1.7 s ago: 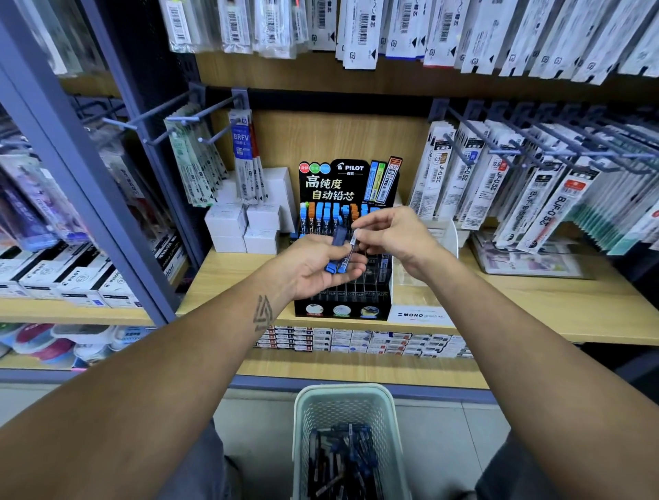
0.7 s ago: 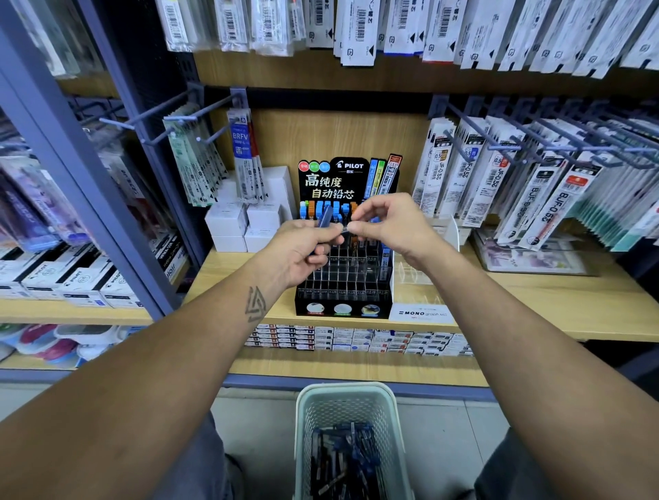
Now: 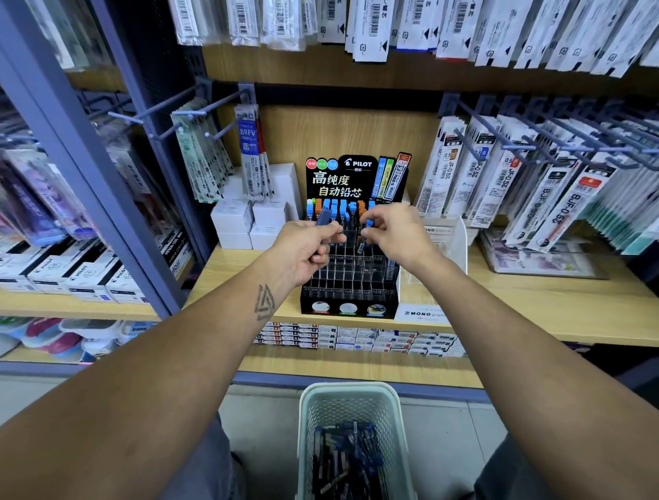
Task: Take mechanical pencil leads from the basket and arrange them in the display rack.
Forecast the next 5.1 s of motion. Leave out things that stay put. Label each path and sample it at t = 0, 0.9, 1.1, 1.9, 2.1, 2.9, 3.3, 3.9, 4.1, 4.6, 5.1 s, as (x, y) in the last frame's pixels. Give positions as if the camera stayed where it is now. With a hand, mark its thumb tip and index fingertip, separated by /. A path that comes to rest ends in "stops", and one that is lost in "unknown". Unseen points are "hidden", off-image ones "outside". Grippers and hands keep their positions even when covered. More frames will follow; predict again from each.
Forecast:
clear lead case with blue cap: (364, 235) (360, 241) (360, 241) hidden hidden (358, 229) (354, 223) (362, 224) (364, 225) (365, 224) (353, 213)
blue lead case: (323, 220) (328, 220) (332, 220) (331, 228) (327, 231) (316, 229) (317, 229) (341, 207) (345, 210) (345, 203) (343, 195)
left hand: (338, 229)/(338, 232) (341, 229)/(343, 234) (343, 229)/(347, 236) (337, 227)/(347, 226) (333, 230)/(341, 230) (322, 227)/(327, 226) (320, 227)/(326, 225) (341, 228)/(334, 223) (344, 225)/(346, 223) (350, 211)/(341, 218) (349, 209)/(340, 211)
right hand: (366, 228)/(361, 219) (362, 231)/(361, 227) (363, 233)/(360, 230) (374, 229)/(370, 225) (356, 248)/(357, 233) (360, 208)/(362, 209) (360, 203)/(361, 203) (369, 206)/(369, 212) (372, 206)/(372, 213) (372, 206)/(372, 211) (359, 208)/(361, 203)

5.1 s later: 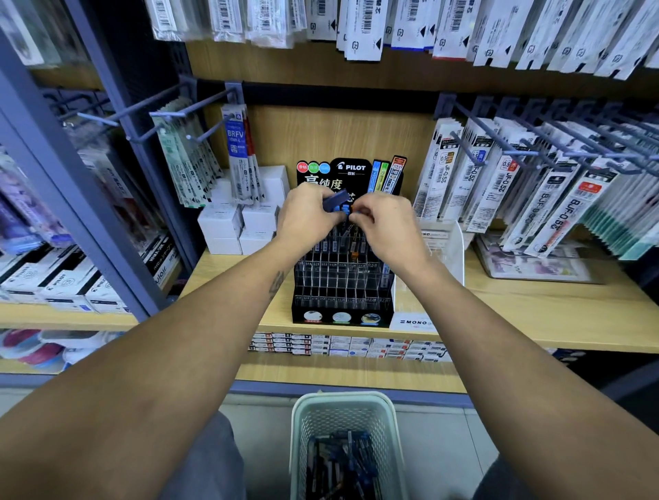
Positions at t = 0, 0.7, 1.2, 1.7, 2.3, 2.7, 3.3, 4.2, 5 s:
clear lead case with blue cap: (346, 219) hidden hidden hidden (362, 219) stops
blue lead case: (336, 200) (345, 229) (355, 230) (372, 242) (389, 244) (385, 261) (385, 267) stops
left hand: (342, 214)/(332, 217) (349, 231)/(361, 233) (346, 235)/(347, 236) (367, 248)/(363, 225) (363, 259)/(369, 252) (365, 262)/(373, 245) (359, 272)/(374, 268) (336, 466)/(335, 470) (332, 488)/(333, 486)
right hand: (352, 214)/(354, 208) (365, 214)/(351, 208) (376, 224)/(373, 221) (376, 256)/(375, 235) (391, 240)/(391, 226) (386, 250)/(386, 242) (396, 265)/(382, 266) (347, 481)/(348, 483) (350, 484)/(351, 487)

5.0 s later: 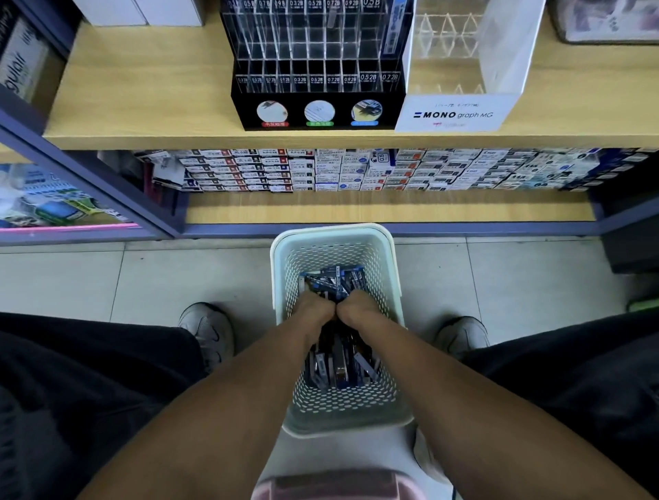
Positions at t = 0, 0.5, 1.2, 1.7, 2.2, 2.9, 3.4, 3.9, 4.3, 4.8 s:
bunch of dark lead cases: hidden hidden hidden (329, 291) (332, 288) (336, 268) (334, 270) (326, 278) (323, 241) outside
translucent white lead case: hidden hidden hidden hidden hidden hidden hidden (340, 283) (386, 243) outside
left hand: (325, 314)/(326, 313) (337, 312)/(325, 309) (343, 306)/(334, 296) (342, 312)/(334, 295) (344, 307)/(333, 287) (334, 290)/(346, 259) (350, 287)/(345, 264) (341, 258)/(341, 255) (348, 212)/(356, 205) outside
right hand: (344, 310)/(345, 313) (342, 301)/(337, 304) (341, 297)/(337, 303) (331, 293)/(333, 296) (340, 299)/(334, 295) (344, 264)/(337, 258) (343, 279)/(346, 256) (345, 279)/(347, 254) (387, 225)/(380, 209) outside

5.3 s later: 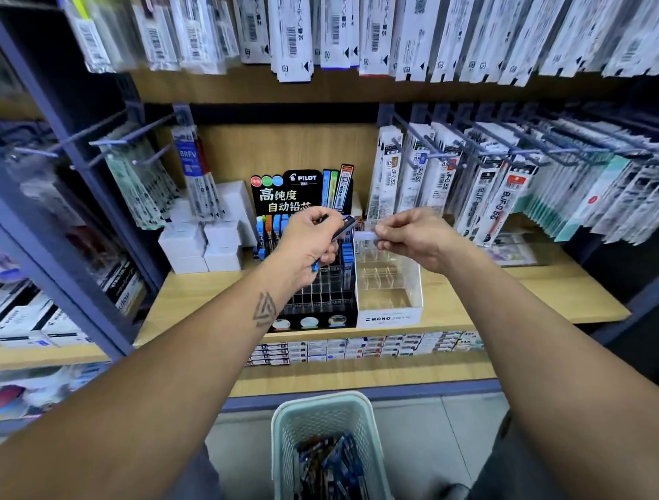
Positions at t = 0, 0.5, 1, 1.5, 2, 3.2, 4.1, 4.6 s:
bunch of dark lead cases: (334, 237) (334, 243) (344, 235) (337, 232) (335, 241) (310, 244) (333, 251) (334, 252)
translucent white lead case: (368, 236) (366, 240) (380, 221) (368, 234) (368, 241) stops
translucent white lead case: hidden hidden hidden hidden hidden (339, 224) (386, 224) (374, 231)
left hand: (338, 224)/(341, 224) (336, 229)/(341, 227) (347, 223)/(352, 222) (339, 223)/(345, 220) (340, 229)/(350, 229) (313, 228)/(321, 227) (332, 240)/(342, 232) (335, 243)/(344, 233)
right hand: (376, 235)/(376, 233) (375, 248)/(366, 235) (389, 222)/(386, 211) (376, 232)/(372, 226) (364, 215)/(358, 216) (354, 231)/(346, 220) (398, 217)/(396, 208) (381, 226)/(376, 218)

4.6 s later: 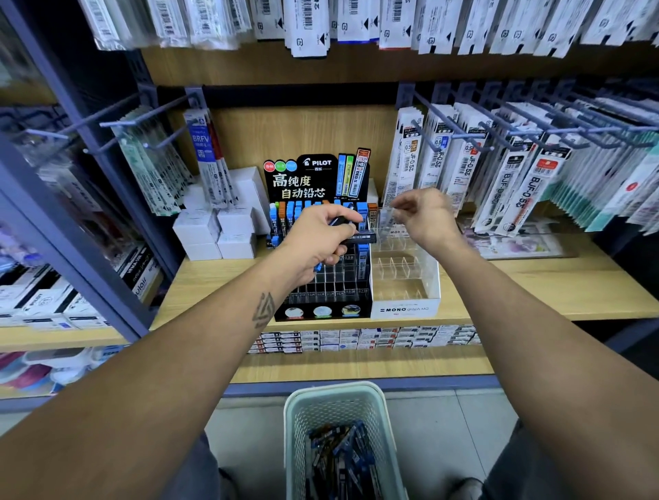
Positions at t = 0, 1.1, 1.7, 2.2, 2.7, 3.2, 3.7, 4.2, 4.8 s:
bunch of dark lead cases: (348, 240) (344, 243) (337, 241) (342, 237) (336, 250) (336, 256) (338, 257) (343, 256) (346, 257)
translucent white lead case: (389, 219) (391, 223) (382, 220) (380, 205) (356, 234) (363, 228) (362, 227) (368, 226) (363, 224)
left hand: (349, 230)/(358, 221) (343, 233)/(357, 222) (336, 232)/(352, 223) (337, 227)/(354, 221) (341, 237)/(347, 237) (345, 244)/(350, 244) (347, 245)/(354, 247) (354, 244)/(363, 251) (358, 245)/(356, 244)
right hand: (397, 214)/(392, 205) (403, 219)/(389, 211) (379, 213)/(391, 226) (377, 188)/(376, 193) (363, 238)/(356, 234) (370, 223)/(363, 219) (371, 217)/(360, 211) (373, 214)/(371, 212) (370, 223)/(365, 207)

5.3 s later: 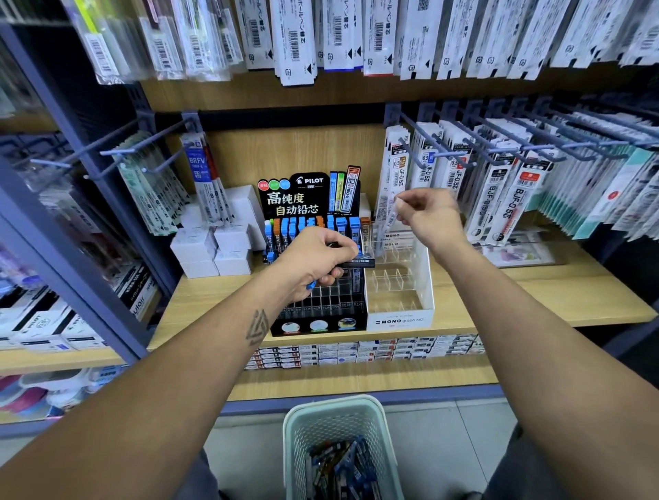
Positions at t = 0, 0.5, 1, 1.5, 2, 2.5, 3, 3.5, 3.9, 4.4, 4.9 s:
bunch of dark lead cases: (345, 265) (347, 266) (340, 259) (316, 276) (309, 279) (304, 280) (304, 273) (344, 253) stops
translucent white lead case: (394, 214) (376, 235) hidden hidden hidden hidden hidden (377, 237) stops
black lead case: hidden hidden hidden (332, 241) (318, 241) (332, 239) (353, 226) (395, 222) (381, 219) (398, 222) (387, 235)
left hand: (353, 253)/(354, 250) (354, 255)/(356, 249) (336, 251)/(348, 246) (322, 265)/(328, 256) (318, 271)/(329, 264) (308, 272)/(317, 268) (310, 264)/(314, 260) (344, 242)/(348, 239) (340, 239)/(343, 237) (343, 242)/(347, 240) (343, 244)/(347, 241)
right hand: (398, 205)/(396, 200) (381, 229)/(378, 221) (364, 222)/(357, 220) (333, 238)/(333, 230) (323, 247)/(319, 232) (330, 237)/(330, 230) (360, 232)/(360, 227) (406, 212)/(402, 199) (389, 215)/(388, 204) (407, 216)/(402, 206) (399, 222)/(393, 214)

